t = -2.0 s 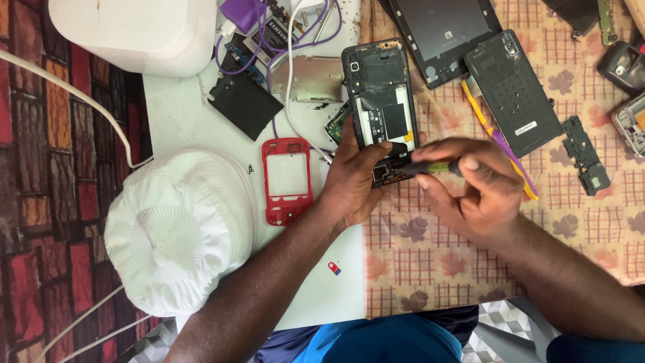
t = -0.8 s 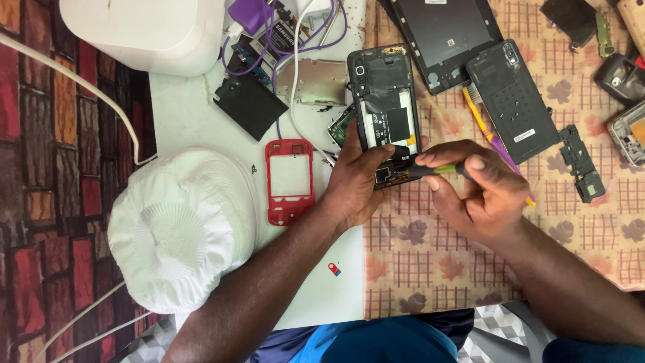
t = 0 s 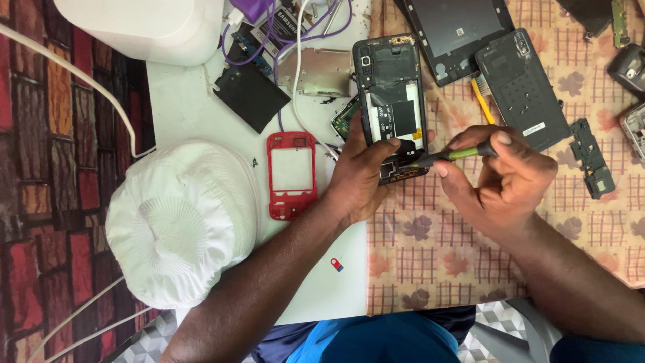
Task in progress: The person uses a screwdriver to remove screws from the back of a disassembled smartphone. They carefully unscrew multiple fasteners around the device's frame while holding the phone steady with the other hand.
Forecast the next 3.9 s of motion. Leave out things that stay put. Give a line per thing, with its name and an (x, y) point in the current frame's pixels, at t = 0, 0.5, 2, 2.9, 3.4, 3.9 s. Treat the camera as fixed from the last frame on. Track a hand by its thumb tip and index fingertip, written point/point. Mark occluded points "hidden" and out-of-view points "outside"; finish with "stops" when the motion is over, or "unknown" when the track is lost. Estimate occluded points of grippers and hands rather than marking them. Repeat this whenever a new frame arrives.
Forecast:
green and black screwdriver: (448, 155) (443, 162) (442, 162) (435, 167) (440, 165) (438, 163)
right hand: (437, 163)/(503, 138) (437, 174)/(487, 143) (427, 182)/(487, 152) (423, 181)/(463, 152) (425, 177)/(489, 156) (428, 174)/(484, 156)

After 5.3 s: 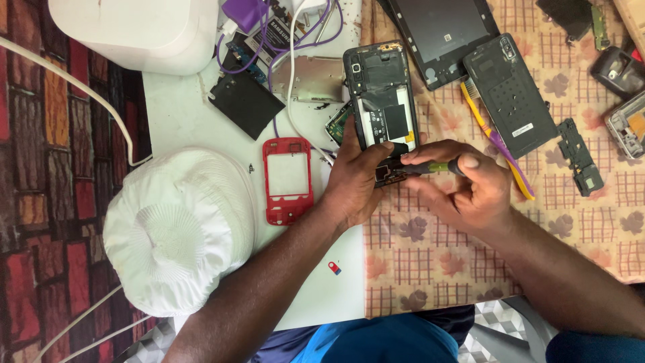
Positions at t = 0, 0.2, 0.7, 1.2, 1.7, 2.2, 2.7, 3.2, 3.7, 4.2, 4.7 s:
green and black screwdriver: (427, 167) (431, 163) (430, 160) (433, 162) (427, 166) (429, 163) (429, 162) (433, 159) stops
right hand: (411, 186)/(459, 152) (419, 177)/(464, 149) (423, 174)/(461, 142) (421, 176)/(467, 153) (424, 173)/(452, 150) (424, 172)/(459, 147) (413, 182)/(470, 151) (427, 170)/(463, 138) (422, 179)/(471, 143) (422, 168)/(472, 138) (423, 166)/(476, 135)

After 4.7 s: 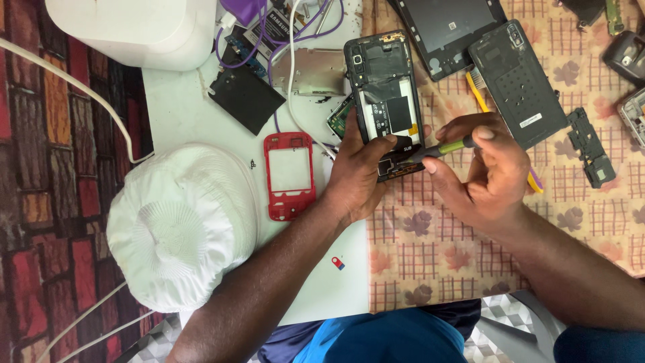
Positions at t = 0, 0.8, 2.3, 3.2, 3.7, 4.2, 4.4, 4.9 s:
right hand: (424, 160)/(477, 127) (428, 165)/(484, 135) (427, 166)/(481, 143) (423, 163)/(454, 149) (425, 168)/(466, 142) (424, 168)/(470, 140) (426, 171)/(467, 149) (425, 159)/(481, 135)

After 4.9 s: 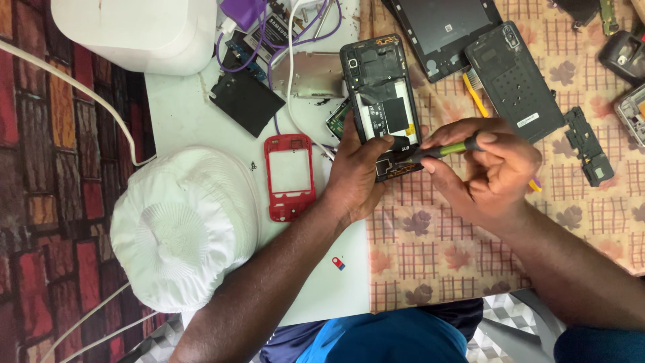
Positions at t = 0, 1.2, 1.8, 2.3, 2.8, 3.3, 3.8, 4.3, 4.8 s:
green and black screwdriver: (439, 150) (437, 155) (433, 158) (436, 154) (431, 164) (431, 154) (436, 151) (432, 155) (437, 152)
right hand: (424, 160)/(478, 135) (429, 168)/(468, 147) (429, 171)/(474, 150) (418, 172)/(479, 144) (425, 173)/(468, 158) (418, 174)/(464, 141) (426, 163)/(471, 135) (430, 164)/(476, 140) (426, 174)/(477, 140)

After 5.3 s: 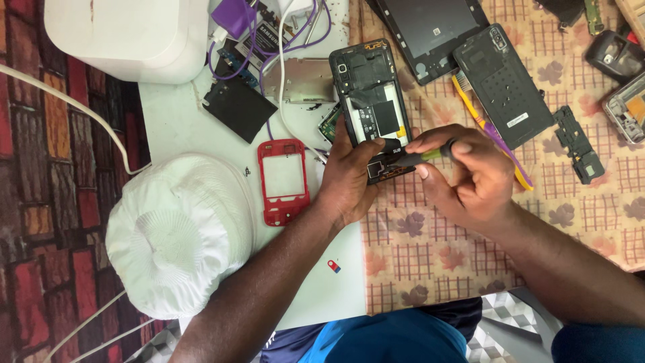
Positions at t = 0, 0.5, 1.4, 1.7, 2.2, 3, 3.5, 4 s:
opened black smartphone: (373, 109) (371, 110) (372, 110) (376, 107) (387, 109) (390, 116) (393, 117) (402, 118)
green and black screwdriver: (422, 156) (423, 154) (426, 163) (406, 164) (398, 176) (400, 195) (396, 193) (398, 212)
left hand: (381, 145)/(362, 101) (381, 142)/(362, 101) (380, 148)/(360, 104) (385, 148)/(368, 109) (381, 148)/(376, 110) (373, 133)/(380, 108) (376, 135)/(380, 105) (380, 143)/(391, 105)
right hand: (419, 169)/(446, 142) (413, 176)/(456, 144) (408, 177)/(417, 166) (395, 176)/(405, 162) (401, 181)/(405, 170) (399, 188)/(406, 176) (390, 195)/(406, 176) (403, 190)/(406, 187)

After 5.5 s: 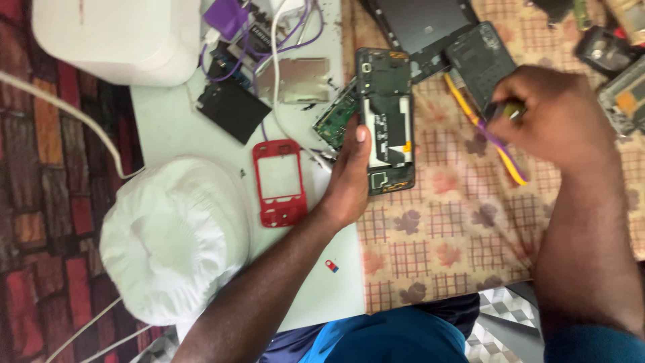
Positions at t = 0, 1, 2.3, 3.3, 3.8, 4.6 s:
opened black smartphone: (386, 120) (379, 107) (361, 124) stops
green and black screwdriver: (509, 110) (514, 90) (413, 181) (416, 183) (407, 183) (403, 173)
left hand: (358, 126)/(379, 104) (336, 112)/(399, 103) (371, 125)/(373, 95) (369, 121)/(375, 98) (366, 120)/(370, 97) (366, 120)/(367, 94)
right hand: (499, 117)/(507, 103) (503, 109)/(495, 87) (402, 190)/(445, 169) (406, 198)/(417, 159) (398, 192)/(438, 175) (396, 186)/(429, 156)

